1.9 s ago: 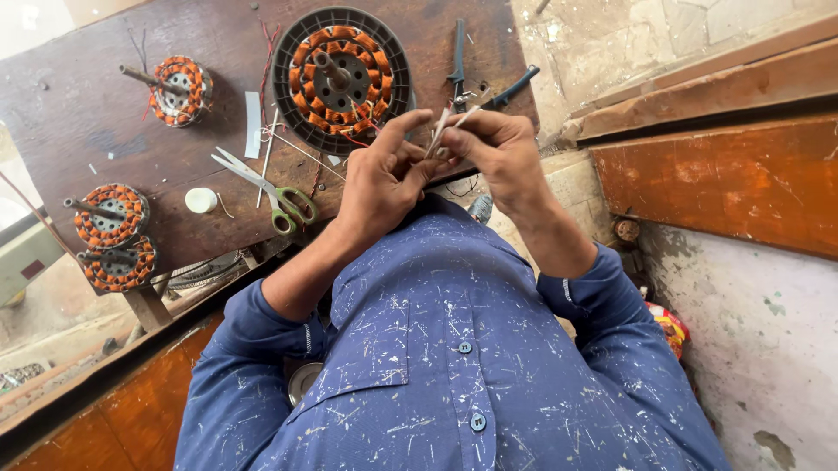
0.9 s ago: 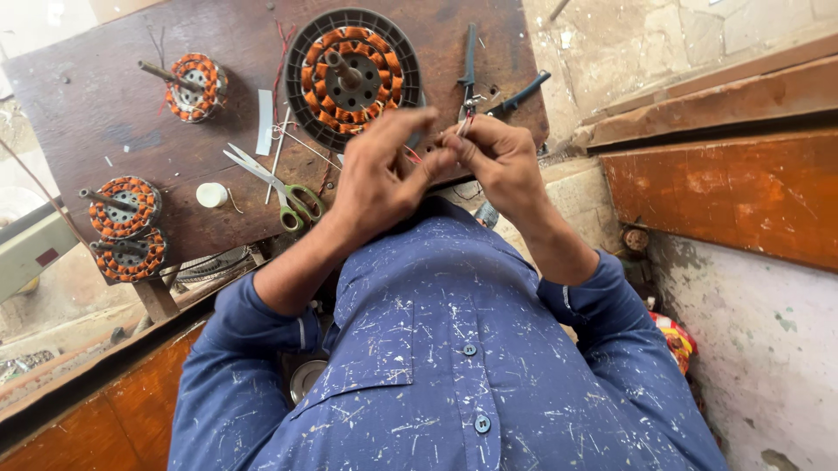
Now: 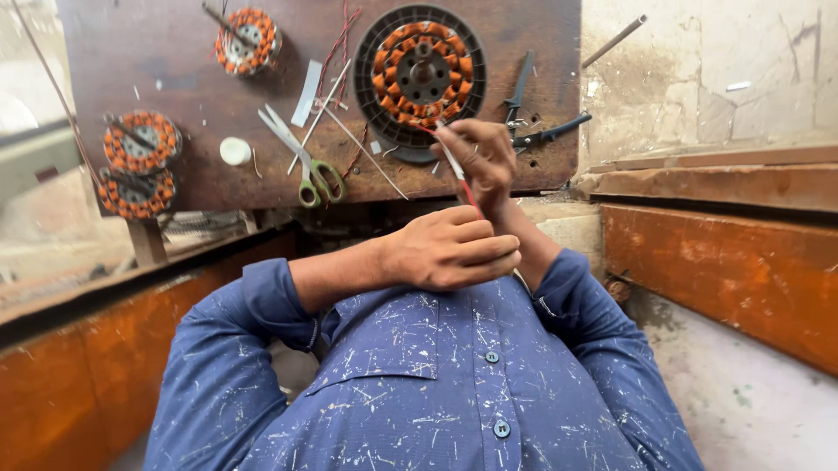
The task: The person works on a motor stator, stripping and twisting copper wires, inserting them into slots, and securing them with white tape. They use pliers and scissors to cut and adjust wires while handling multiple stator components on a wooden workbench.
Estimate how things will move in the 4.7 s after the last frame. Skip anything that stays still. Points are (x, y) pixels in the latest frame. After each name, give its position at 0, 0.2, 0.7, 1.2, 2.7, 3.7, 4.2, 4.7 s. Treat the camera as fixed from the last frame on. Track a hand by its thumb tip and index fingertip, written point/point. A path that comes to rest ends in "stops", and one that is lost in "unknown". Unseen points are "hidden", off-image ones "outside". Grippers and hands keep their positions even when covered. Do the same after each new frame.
red lead wire with white sleeve: (452, 160) (429, 160) (434, 161) (403, 143) (434, 180) (385, 136) (380, 137) (424, 152)
red lead wire with white sleeve: (456, 160) (433, 152) (434, 147) (439, 145) (444, 135) stops
left hand: (492, 264)/(517, 257) (468, 269)/(487, 256) (462, 263)/(479, 251) (434, 170)/(447, 158) (435, 174)/(438, 165) (374, 151)/(374, 140) (316, 149)/(324, 134) (424, 209)/(422, 177)
right hand: (436, 148)/(440, 130) (466, 139)/(464, 130) (436, 143)/(442, 143) (458, 177)/(452, 174) (430, 206)/(439, 201) (421, 137)/(418, 109) (422, 135)/(421, 132) (448, 189)/(435, 195)

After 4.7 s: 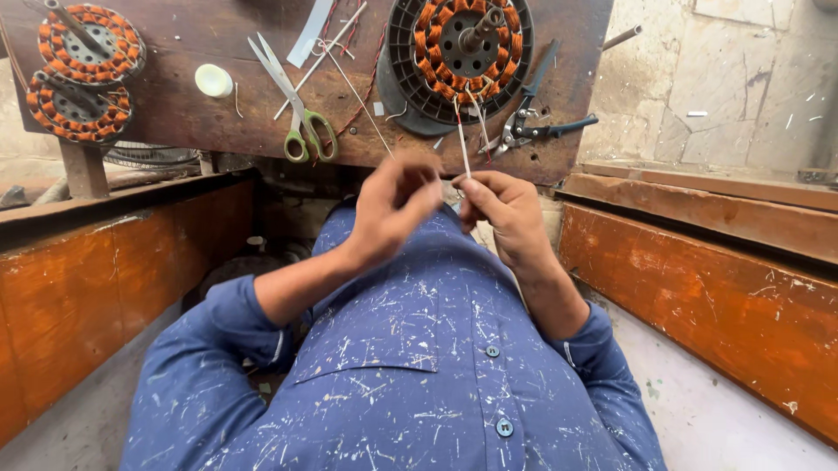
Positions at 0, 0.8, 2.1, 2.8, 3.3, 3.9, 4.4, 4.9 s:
copper-wound motor stator: (467, 43) (467, 43) (464, 41) (450, 39) (455, 41) (457, 49) stops
red lead wire with white sleeve: (462, 141) (452, 172) stops
black lead wire with white sleeve: hidden (481, 128) (524, 120) (504, 103) (503, 103) (495, 99) stops
left hand: (450, 201)/(452, 167) (482, 145)/(466, 160) (484, 108)/(477, 84) (512, 133)/(513, 120) (478, 104)/(479, 85) stops
right hand: (473, 184)/(457, 186) (483, 189)/(475, 204) (538, 139)/(541, 132) (540, 146)/(549, 123) (502, 108)/(505, 99) (509, 100)/(507, 94) (509, 100)/(509, 110) (500, 103)/(499, 96)

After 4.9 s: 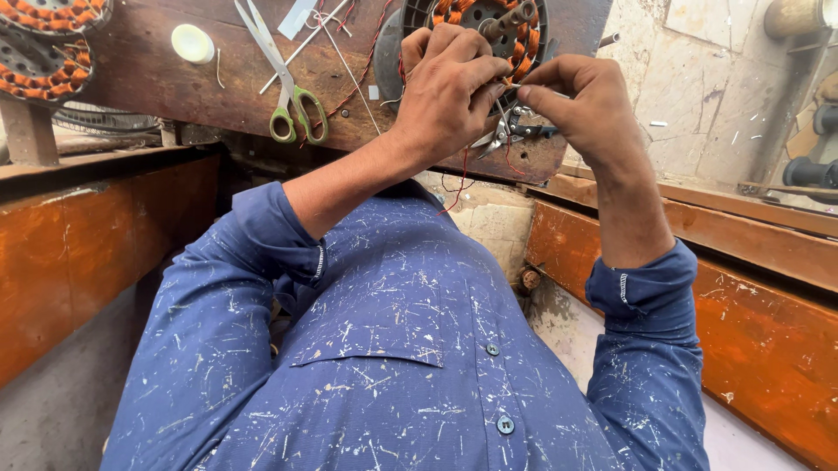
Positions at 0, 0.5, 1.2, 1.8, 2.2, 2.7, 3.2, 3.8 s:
black lead wire with white sleeve: (515, 86) (509, 80) (546, 104) (551, 102) (529, 86) (531, 87) (523, 85) (535, 96)
right hand: (523, 92)/(522, 86) (512, 82)/(508, 87) (517, 92)/(523, 78) (518, 88)/(525, 84) (522, 81)/(526, 79) (529, 86)/(529, 87) (520, 90)/(522, 83) (534, 100)/(538, 97)

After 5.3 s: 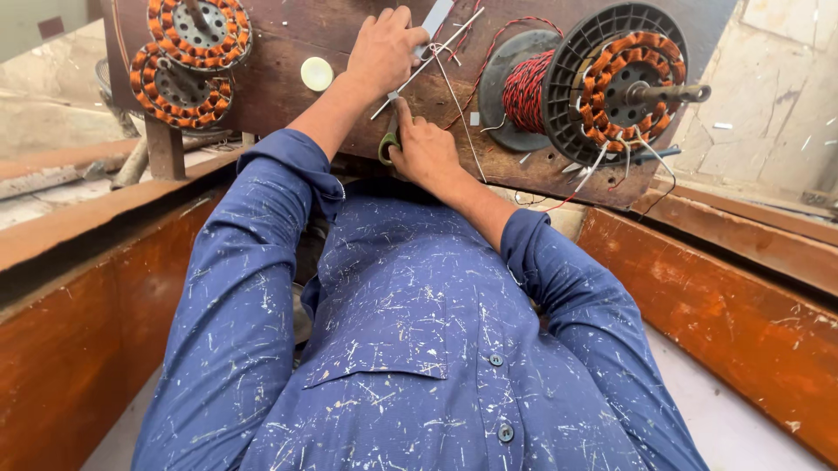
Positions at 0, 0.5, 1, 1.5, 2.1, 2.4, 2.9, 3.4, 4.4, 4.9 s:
copper-wound motor stator: (632, 92) (632, 92) (632, 92) (632, 92) (632, 92) (632, 92) (632, 92) (632, 92) (618, 125) (604, 124)
red lead wire with white sleeve: (627, 157) (627, 157) (627, 157) (566, 160) (579, 161) (593, 153) (599, 141) (583, 117) (556, 113) (547, 125)
black lead wire with white sleeve: (653, 153) (653, 153) (688, 218) (789, 345) stops
small white insulation strip: hidden (382, 47) (508, 118) (553, 158) (594, 189) (600, 188) (600, 184) (606, 183) (604, 179) (617, 185)
left hand: (415, 60)/(423, 40) (389, 62)/(391, 29) (505, 128)/(508, 109) (540, 162)/(546, 145) (589, 181)/(595, 168) (603, 178)/(606, 165) (601, 175)/(602, 165) (602, 174)/(603, 165) (578, 197)/(639, 141) (595, 191)/(607, 177)
right hand: (392, 150)/(403, 95) (473, 228)/(473, 200) (621, 221)/(668, 217) (621, 225)/(625, 217) (641, 255)/(635, 224) (622, 209)/(635, 194) (623, 188)/(631, 178) (606, 193)/(613, 181) (611, 186)/(615, 176) (628, 193)/(635, 183)

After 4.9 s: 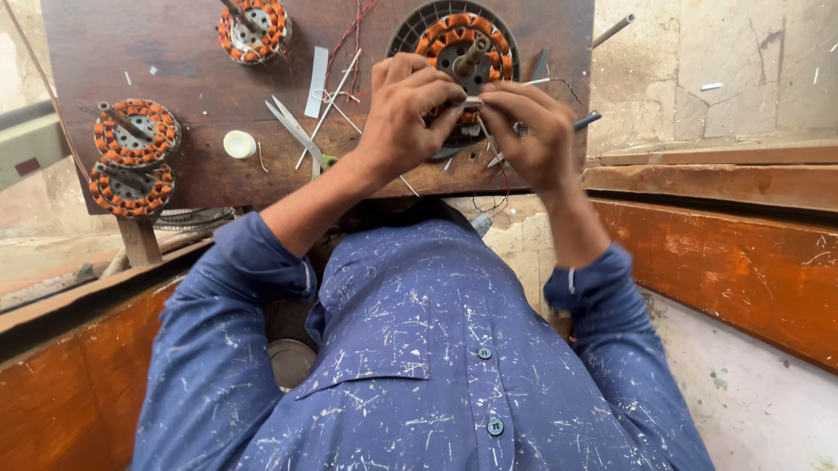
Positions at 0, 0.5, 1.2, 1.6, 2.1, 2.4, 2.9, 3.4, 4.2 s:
copper-wound motor stator: (462, 65) (467, 69) (445, 69) (445, 73) (442, 70) (439, 69) (436, 69) (435, 76) (436, 67)
black lead wire with white sleeve: (537, 82) (469, 102) (469, 106) (471, 109) (468, 105) (469, 104) (468, 103) (462, 112) (464, 104)

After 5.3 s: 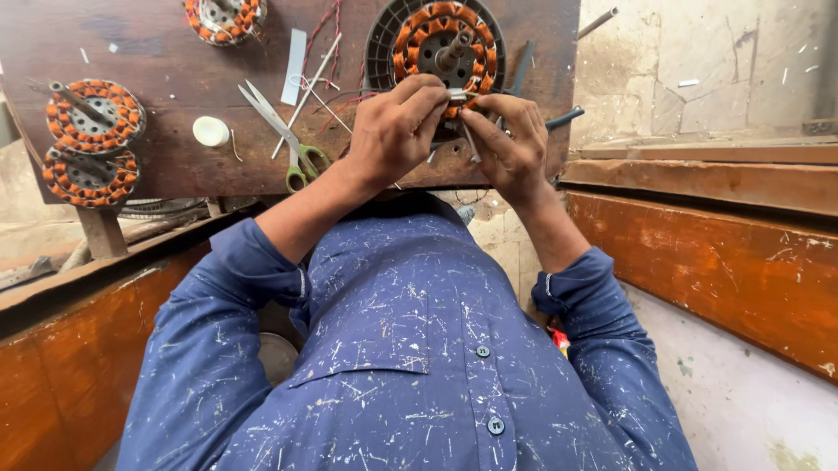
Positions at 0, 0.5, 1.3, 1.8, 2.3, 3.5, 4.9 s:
copper-wound motor stator: (445, 59) (441, 66) (442, 65) (442, 65) (444, 60) (443, 54) (479, 95)
red lead wire with white sleeve: (470, 141) (487, 118) (476, 82) (455, 104) (450, 103) hidden (480, 119)
red lead wire with white sleeve: (456, 92) (452, 97) (454, 97) (452, 98) (453, 95) hidden (481, 109)
black lead wire with white sleeve: (457, 98) (452, 102) (456, 102) (453, 102) (455, 99) hidden (480, 114)
small white insulation strip: (457, 96) (452, 99) (456, 100) (453, 100) (453, 99) hidden (477, 115)
left hand: (440, 109)/(443, 97) (440, 113)/(443, 98) (441, 114)/(443, 101) (440, 113)/(442, 97) (435, 115)/(437, 105) (437, 113)/(443, 98) (461, 127)/(464, 118)
right hand: (464, 125)/(466, 108) (460, 117)/(464, 104) (462, 116)/(474, 93) (453, 114)/(457, 97) (462, 104)/(473, 73) (456, 102)/(467, 80) (359, 156)/(371, 131)

